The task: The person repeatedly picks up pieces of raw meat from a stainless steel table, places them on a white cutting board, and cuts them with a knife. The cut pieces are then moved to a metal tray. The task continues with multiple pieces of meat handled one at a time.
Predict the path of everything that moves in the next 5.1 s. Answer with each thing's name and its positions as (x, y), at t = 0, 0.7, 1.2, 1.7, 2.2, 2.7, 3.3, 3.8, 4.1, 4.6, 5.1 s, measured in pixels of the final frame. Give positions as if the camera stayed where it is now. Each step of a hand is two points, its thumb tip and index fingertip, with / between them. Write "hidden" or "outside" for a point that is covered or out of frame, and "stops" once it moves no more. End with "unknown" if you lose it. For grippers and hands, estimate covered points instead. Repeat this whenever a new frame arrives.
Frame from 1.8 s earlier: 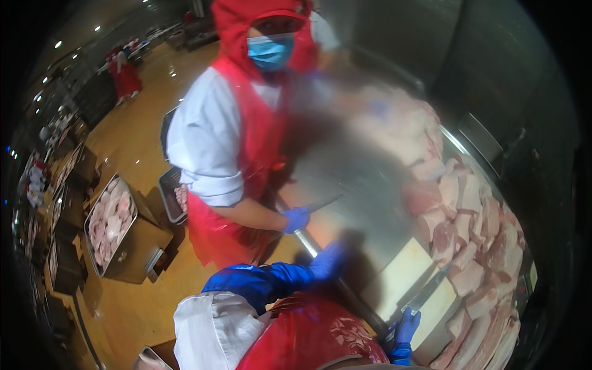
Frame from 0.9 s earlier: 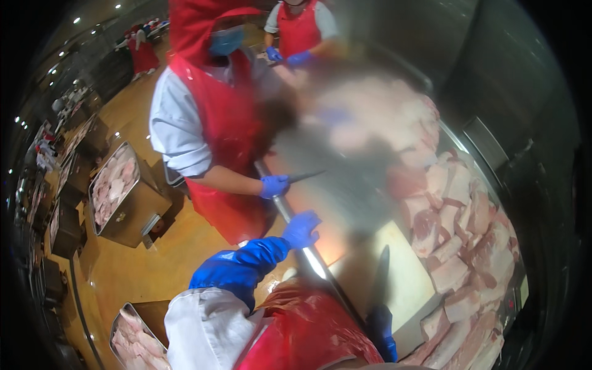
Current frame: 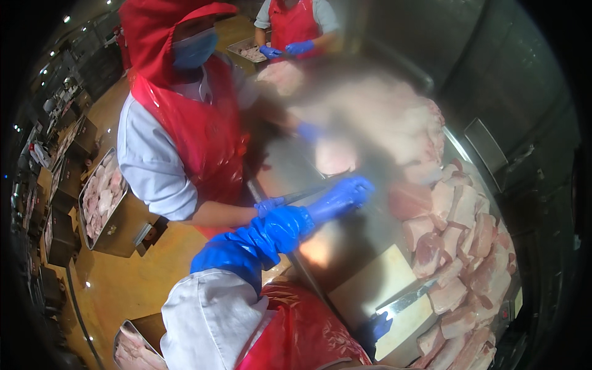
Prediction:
large butcher knife with black handle: (405, 302) (403, 297) (403, 295) (403, 297) (402, 297) (399, 281) (461, 276) (457, 272) (423, 245) (438, 265) (420, 245)
honing steel with black handle: hidden hidden (301, 159) (301, 159) (304, 144) (268, 77) (427, 205) (397, 285) (380, 318) (377, 344) (405, 339)
left hand: (368, 193)/(371, 194) (340, 157)/(339, 151) (313, 138)/(293, 128) (293, 125)/(278, 128) (290, 119)/(283, 123) (290, 94)/(294, 94) (435, 218)/(428, 209) (420, 285)/(412, 271) (400, 331)/(392, 320) (379, 359)/(386, 340) (395, 364)/(398, 338)
right hand: (388, 312)/(385, 314) (390, 305)/(385, 309) (390, 304)/(385, 308) (389, 307)/(384, 311) (390, 305)/(385, 310) (390, 289)/(384, 292) (442, 285)/(430, 288) (433, 275)/(421, 278) (397, 282)/(392, 286) (401, 290)/(400, 283) (401, 305)/(399, 303)

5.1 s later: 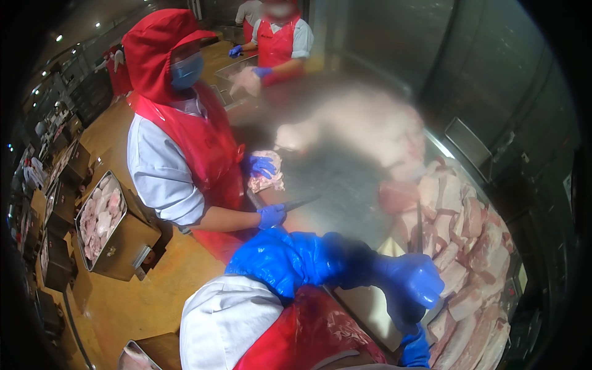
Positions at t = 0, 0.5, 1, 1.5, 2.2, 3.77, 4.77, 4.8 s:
large butcher knife with black handle: (418, 239) (423, 271) (426, 302) (427, 332) (409, 332) (476, 352) (480, 288) (475, 281)
honing steel with black handle: (416, 294) (429, 296) (409, 280) (434, 241) (345, 242) (347, 234) stops
long raw pork loin: hidden hidden hidden (471, 348) (471, 348) (472, 344) (448, 297) (442, 294)
left hand: (412, 330)/(410, 302) (432, 319)/(425, 297) (414, 305)/(417, 282) (440, 227)/(423, 230) (375, 214)/(375, 207) (462, 337)/(461, 343) (420, 329)/(427, 321) (417, 327)/(426, 317)
right hand: (407, 296)/(405, 297) (411, 298)/(410, 301) (407, 312)/(411, 315) (415, 347)/(406, 359) (401, 352)/(380, 358) (466, 365)/(470, 358) (460, 314)/(457, 308) (460, 306)/(458, 300)

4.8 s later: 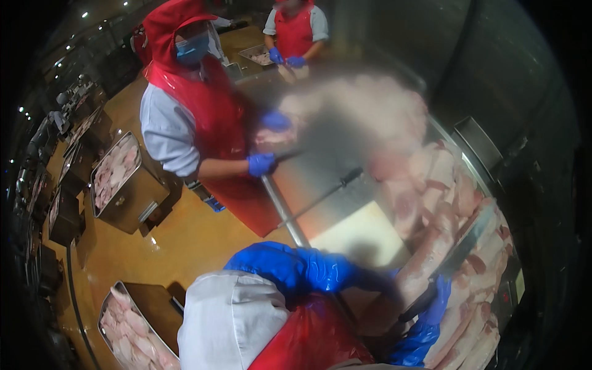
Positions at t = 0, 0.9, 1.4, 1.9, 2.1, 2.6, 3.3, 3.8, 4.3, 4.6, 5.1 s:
large butcher knife with black handle: (458, 254) (411, 267) (416, 270) (417, 265) (414, 270) (417, 271) (419, 272) (418, 271) (419, 265) (420, 261) (422, 254)
long raw pork loin: (421, 264) (367, 244) (364, 245) (362, 239) stops
left hand: (390, 297)/(402, 289) (369, 234)/(373, 221) (361, 239)/(368, 224) (355, 227)/(361, 212) (333, 206)/(337, 182) (305, 227)/(318, 207) (294, 215)/(298, 207) (293, 212)/(296, 206) (297, 217)/(294, 215) (300, 207)/(298, 204) (301, 209)/(299, 207)
right hand: (439, 280)/(438, 274) (399, 277)/(394, 275) (409, 276)/(401, 278) (410, 271)/(402, 273) (409, 275)/(402, 275) (410, 275)/(404, 278) (416, 279)/(405, 283) (415, 277)/(403, 282) (415, 263)/(408, 268) (406, 258)/(400, 263) (405, 273)/(398, 277)

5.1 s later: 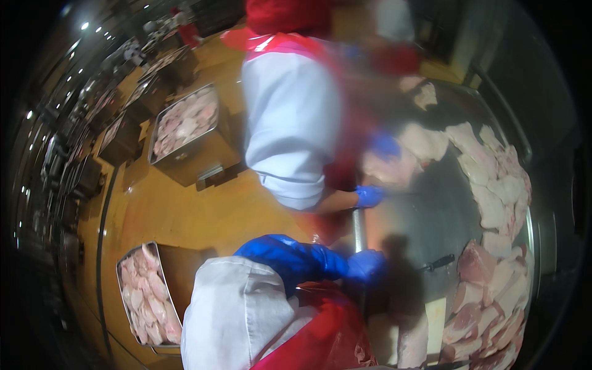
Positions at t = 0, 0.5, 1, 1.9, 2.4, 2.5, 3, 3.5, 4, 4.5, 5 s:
large butcher knife with black handle: (444, 366) outside (434, 367) (432, 369) (432, 369) (432, 368) outside outside outside (440, 369) outside
honing steel with black handle: (416, 271) (416, 271) (416, 271) (416, 271) (416, 271) (416, 271) (416, 271) (416, 271) (416, 271) (412, 248) (410, 249)
left hand: (378, 279)/(377, 274) (375, 277)/(374, 275) (374, 274)/(371, 271) (371, 276)/(377, 271) (373, 277)/(378, 273) (370, 274)/(380, 270) (372, 277)/(382, 271) (375, 275)/(382, 270) (393, 279)/(408, 266) (394, 252)/(409, 243) (441, 269)/(446, 264)

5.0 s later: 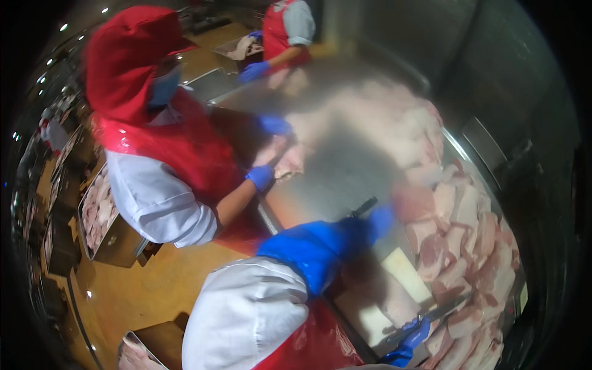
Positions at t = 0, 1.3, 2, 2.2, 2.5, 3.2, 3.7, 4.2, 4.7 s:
large butcher knife with black handle: (437, 314) (433, 264) (435, 264) (440, 266) (442, 286) (439, 326) (418, 338) (407, 320) (406, 306)
long raw pork loin: (390, 296) (390, 296) (390, 296) (390, 296) (390, 296) (391, 315) (398, 308) (399, 314) (401, 309)
left hand: (387, 227)/(389, 220) (266, 319)/(265, 317) unknown
right hand: (431, 319)/(421, 321) (417, 272)/(416, 272) (422, 269)/(423, 265) (426, 270)/(426, 269) (430, 288)/(427, 290) (420, 336)/(417, 336) (395, 359)/(398, 358) (384, 346)/(389, 344) (387, 335)/(389, 331)

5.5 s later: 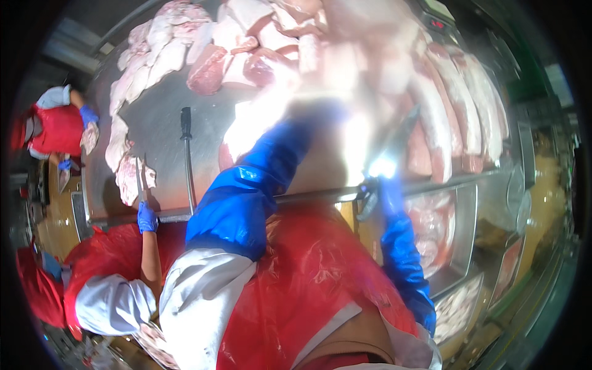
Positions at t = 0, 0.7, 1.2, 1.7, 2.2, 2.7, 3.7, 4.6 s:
large butcher knife with black handle: (390, 153) (331, 52) (384, 136) (365, 119) (384, 118) (367, 109) (324, 133) hidden
long raw pork loin: (254, 139) (254, 139) (259, 132) (310, 143) (332, 149) (332, 157) (333, 172) (305, 158)
cut chunk of raw pork: (356, 116) (241, 52) (242, 62) (242, 62) hidden hidden hidden hidden
left hand: (342, 120)/(343, 113) (249, 58)/(228, 52) (288, 149)/(277, 110) (306, 156)/(290, 130) (322, 160)/(305, 131) (315, 178)/(305, 149) (310, 181)/(295, 155) (299, 150)/(282, 132)
right hand: (378, 171)/(377, 166) (323, 74)/(320, 69) (382, 161)/(378, 162) (362, 142)/(358, 137) (380, 141)/(375, 137) (366, 139)/(365, 134) (347, 162)/(345, 153) (354, 182)/(356, 179)

